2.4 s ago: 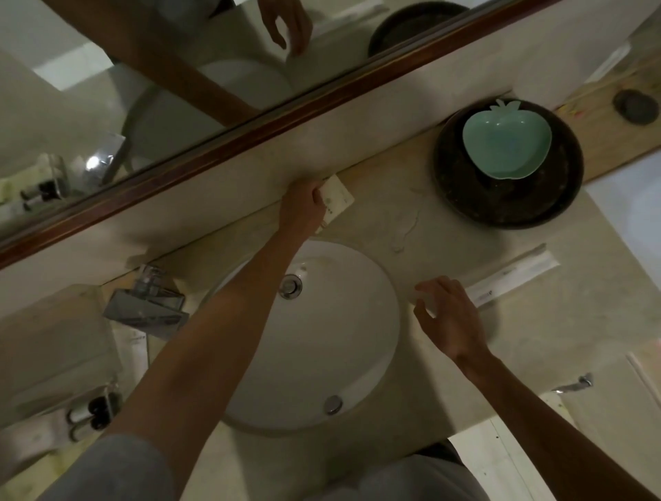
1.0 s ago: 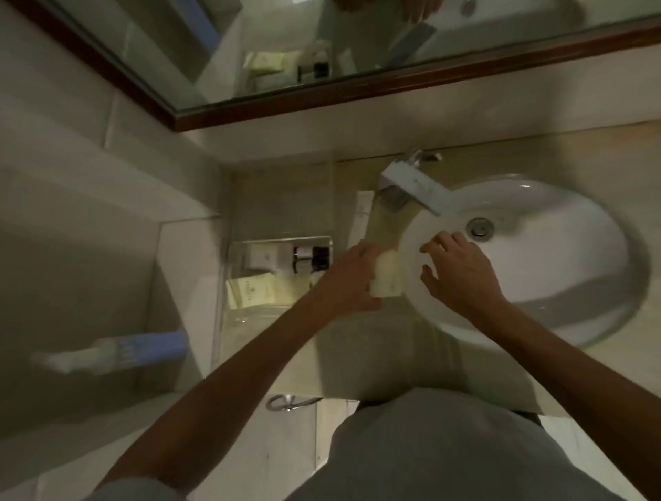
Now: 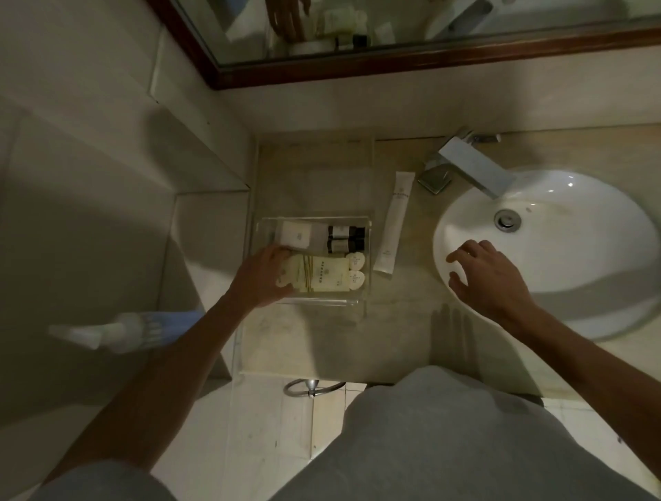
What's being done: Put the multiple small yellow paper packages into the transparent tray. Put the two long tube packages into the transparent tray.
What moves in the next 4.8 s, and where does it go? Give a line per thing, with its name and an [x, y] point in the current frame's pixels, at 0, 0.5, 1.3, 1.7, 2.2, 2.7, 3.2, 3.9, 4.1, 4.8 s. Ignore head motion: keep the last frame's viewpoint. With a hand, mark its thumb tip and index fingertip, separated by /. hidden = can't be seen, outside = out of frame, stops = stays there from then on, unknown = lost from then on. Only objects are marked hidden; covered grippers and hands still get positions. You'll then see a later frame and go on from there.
small yellow paper package: [305, 272] [329, 279] stops
long white tube package: [393, 222] [400, 211] [330, 251] [309, 264] [311, 260] stops
long white tube package: outside outside outside outside outside outside outside outside outside [412, 273]
left hand: [296, 289]/[291, 252] [412, 234]/[391, 218] [339, 259]/[345, 235] [313, 277]/[318, 253] [329, 281]/[333, 246] outside outside [634, 275]/[649, 249] [637, 273]/[653, 244] [401, 283]/[405, 263]
right hand: [450, 276]/[449, 259] [479, 276]/[478, 262] [470, 286]/[469, 272] [460, 294]/[460, 281] [511, 298]/[509, 285] outside outside outside outside [487, 287]/[495, 257]

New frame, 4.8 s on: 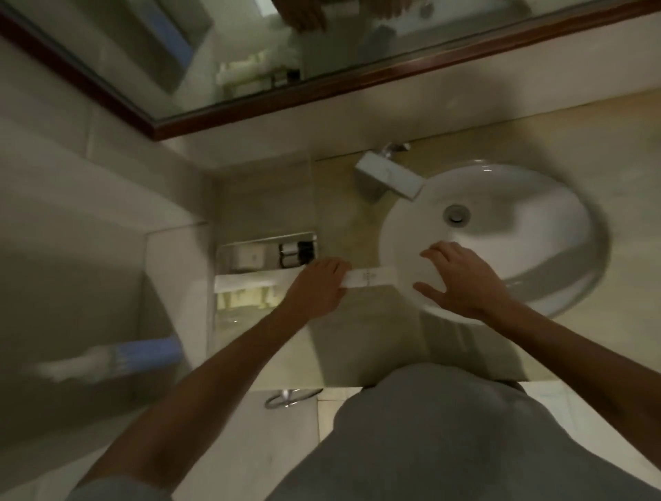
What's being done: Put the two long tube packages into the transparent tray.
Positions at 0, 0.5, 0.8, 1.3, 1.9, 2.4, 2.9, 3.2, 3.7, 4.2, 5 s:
long white tube package: [346, 279] [241, 302] [244, 301] [256, 300] [228, 287] stops
transparent tray: [265, 275] [265, 275] [265, 275] [265, 275] [269, 278] [272, 273] [267, 262] [267, 245] [266, 232] [262, 228] [258, 201]
left hand: [344, 289]/[347, 270] [259, 308]/[259, 292] [269, 306]/[272, 286] [270, 298]/[263, 271] [213, 291]/[213, 290] [217, 282]/[221, 289] [214, 270]/[218, 277] [213, 254]/[218, 261] [227, 263]/[227, 267] [232, 260]/[227, 271] [224, 244]/[227, 248]
right hand: [415, 283]/[424, 254] [388, 290]/[400, 267] [382, 293]/[390, 270] [378, 298]/[380, 275] [307, 282]/[319, 289] [314, 272]/[319, 289] [308, 263]/[314, 279] [311, 245]/[313, 259] [295, 255]/[313, 273] [294, 262]/[309, 273] [293, 229]/[307, 247]

